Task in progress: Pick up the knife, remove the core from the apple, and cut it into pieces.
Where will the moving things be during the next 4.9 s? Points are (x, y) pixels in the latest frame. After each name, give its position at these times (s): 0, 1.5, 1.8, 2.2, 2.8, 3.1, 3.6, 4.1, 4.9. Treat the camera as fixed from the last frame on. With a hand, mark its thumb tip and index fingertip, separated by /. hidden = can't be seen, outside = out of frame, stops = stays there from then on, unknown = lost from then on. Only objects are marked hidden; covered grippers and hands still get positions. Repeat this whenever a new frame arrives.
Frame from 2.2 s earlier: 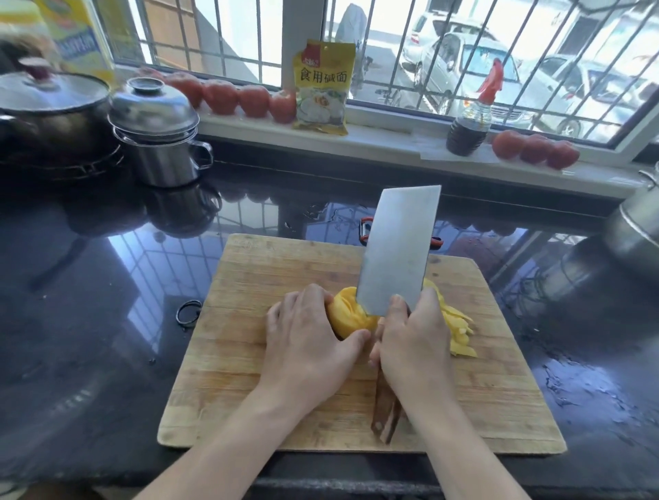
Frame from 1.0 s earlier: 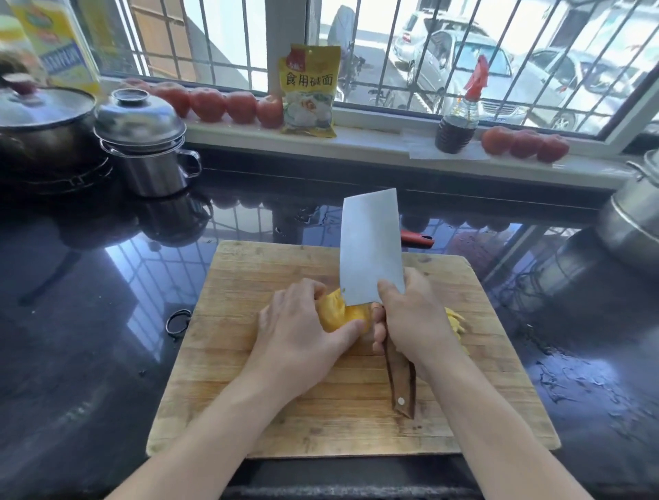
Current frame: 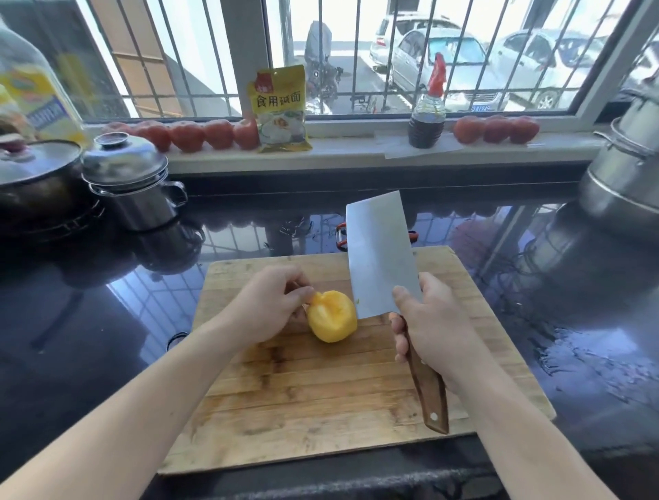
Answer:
steel cleaver with wooden handle: (385, 273) (518, 281) (472, 275) (457, 278) (383, 291) (352, 286) (348, 288) (341, 293) (343, 295)
peeled yellow apple: (333, 316) (333, 316) (336, 317) (341, 310) (320, 355) (325, 353) stops
left hand: (307, 290)/(310, 298) (391, 244)/(395, 229) (332, 358)/(345, 305) (345, 290)/(340, 301) (321, 385)/(313, 320) (337, 377)/(316, 319) (338, 371)/(317, 327) (338, 372)/(312, 330) (339, 372)/(313, 335)
right hand: (399, 284)/(387, 286) (533, 294)/(517, 296) (488, 288)/(474, 291) (474, 289)/(458, 290) (401, 300)/(384, 301) (374, 298)/(365, 308) (369, 296)/(361, 306) (361, 297)/(357, 308) (362, 300)/(355, 310)

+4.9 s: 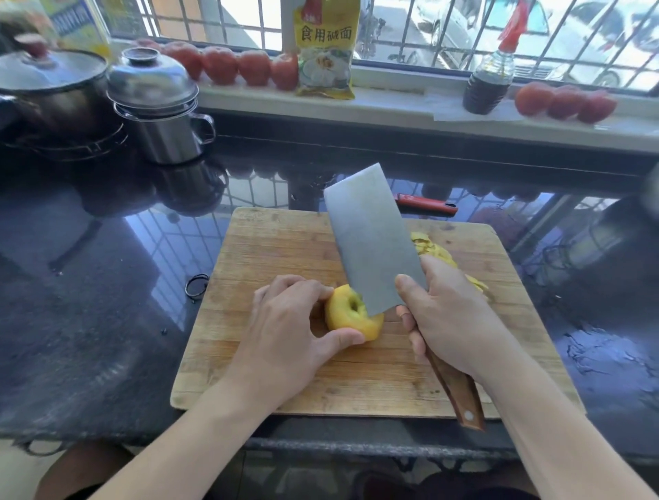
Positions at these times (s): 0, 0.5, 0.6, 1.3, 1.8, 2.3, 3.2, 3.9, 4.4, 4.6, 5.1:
steel cleaver with wooden handle: (379, 259) (376, 261) (374, 259) (421, 240) (435, 239) (430, 262) (444, 279) (440, 273) stops
peeled yellow apple: (354, 314) (353, 313) (353, 314) (353, 311) (363, 314) (368, 317) (377, 317) stops
left hand: (365, 337)/(340, 296) (363, 333)/(339, 296) (362, 334)/(338, 296) (363, 337)/(352, 270) (395, 327)/(355, 292) (387, 351)/(361, 298) (396, 339)/(357, 312) (402, 331)/(360, 311) (401, 329)/(362, 309) (402, 330)/(360, 310) (399, 326)/(358, 307)
right hand: (400, 266)/(390, 276) (397, 268)/(388, 278) (395, 268)/(388, 279) (441, 252)/(425, 254) (453, 252)/(439, 258) (446, 272)/(430, 272) (455, 308)/(441, 308) (451, 299)/(441, 305) (446, 299)/(440, 306) (445, 297)/(438, 302) (439, 297)/(433, 303)

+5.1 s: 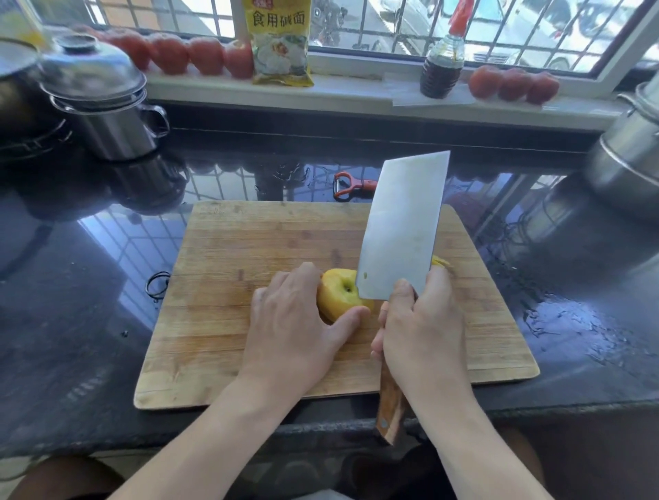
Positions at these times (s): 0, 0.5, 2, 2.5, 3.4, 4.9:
steel cleaver with wooden handle: (399, 248) (391, 241) (361, 233) (370, 233) (378, 241) (370, 254)
right hand: (402, 275)/(397, 281) (404, 262)/(398, 270) (385, 244)/(377, 251) (389, 247)/(378, 247) (392, 255)/(381, 254) (376, 267)/(374, 274)

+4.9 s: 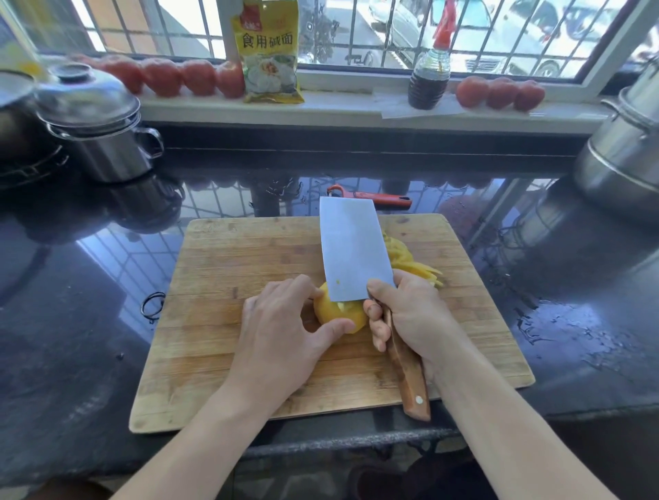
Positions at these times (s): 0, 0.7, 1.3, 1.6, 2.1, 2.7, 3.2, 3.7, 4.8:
steel cleaver with wooden handle: (359, 267) (421, 256) (422, 257) (420, 259) (421, 259) (436, 255) (473, 259) (374, 238) (388, 247)
peeled yellow apple: (341, 307) (355, 307) (360, 305) (360, 305) (360, 305) (360, 305) (360, 305) (340, 297) (338, 298)
left hand: (354, 323)/(321, 305) (363, 309)/(351, 273) (352, 308)/(349, 295) (348, 301)/(349, 300) (336, 291)/(344, 296) (338, 246)/(352, 241) (308, 211)/(334, 202) (361, 325)/(334, 277) (362, 314)/(330, 280)
right hand: (367, 280)/(364, 287) (425, 275)/(419, 276) (427, 276)/(417, 275) (425, 276)/(416, 277) (425, 275)/(417, 277) (441, 274)/(430, 274) (480, 277)/(471, 278) (383, 266)/(382, 275) (387, 279)/(386, 285)

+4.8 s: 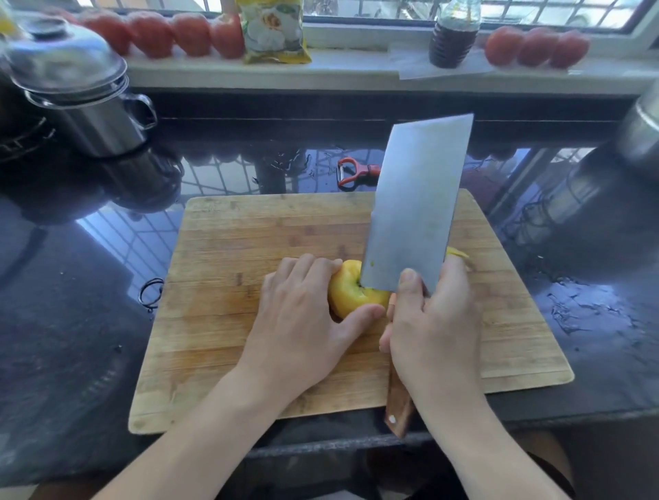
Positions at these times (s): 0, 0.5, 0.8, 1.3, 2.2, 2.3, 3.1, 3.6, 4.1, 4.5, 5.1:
steel cleaver with wooden handle: (413, 229) (402, 218) (408, 231) (412, 242) (414, 234) (404, 230) (402, 243) (413, 231) (388, 215) (384, 211) (377, 223)
right hand: (411, 266)/(410, 273) (398, 270)/(404, 278) (415, 264)/(412, 272) (414, 269)/(406, 274) (424, 259)/(413, 262) (415, 256)/(408, 264) (409, 264)/(397, 262) (420, 255)/(410, 257) (408, 248)/(402, 253) (404, 243)/(402, 251) (395, 244)/(385, 245)

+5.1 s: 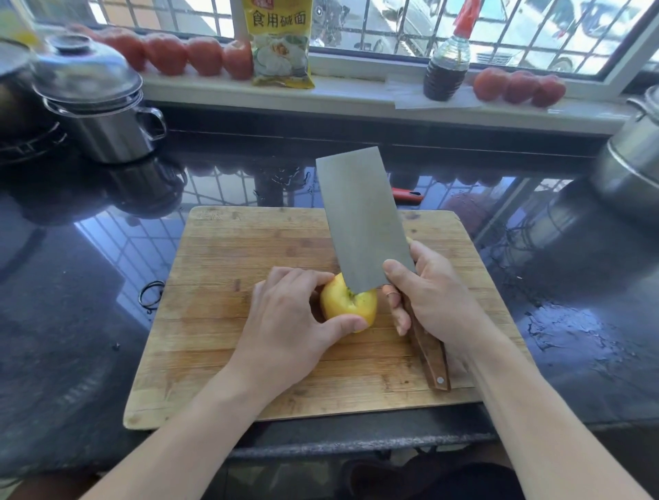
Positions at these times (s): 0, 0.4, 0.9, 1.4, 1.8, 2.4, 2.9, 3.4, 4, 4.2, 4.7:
steel cleaver with wooden handle: (370, 239) (366, 239) (373, 239) (369, 240) (370, 248) (373, 258) (378, 263) (377, 264) (426, 254) (427, 255) (437, 251)
left hand: (367, 321)/(339, 277) (367, 321)/(340, 275) (363, 321)/(337, 273) (364, 320)/(338, 273) (364, 321)/(337, 272) (365, 320)/(338, 272) (366, 319)/(339, 277) (367, 318)/(338, 278) (347, 317)/(368, 274) (333, 316)/(386, 263) (368, 323)/(361, 296)
right hand: (385, 259)/(376, 260) (382, 259)/(369, 254) (389, 259)/(378, 258) (386, 258)/(374, 256) (384, 265)/(374, 266) (383, 271)/(374, 274) (384, 277)/(375, 279) (384, 275)/(372, 278) (431, 269)/(430, 276) (434, 271)/(427, 276) (442, 265)/(435, 270)

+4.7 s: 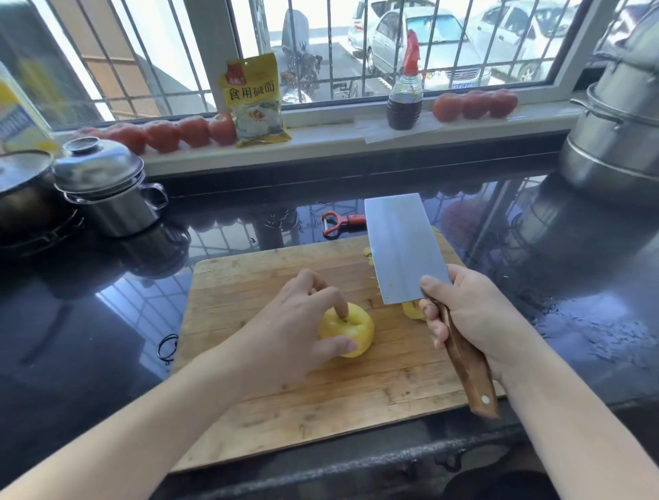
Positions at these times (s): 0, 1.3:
steel cleaver with wooden handle: (412, 266) (449, 270)
left hand: (359, 341)/(350, 317) (327, 262)/(332, 263)
right hand: (419, 277)/(414, 283) (457, 282)/(451, 288)

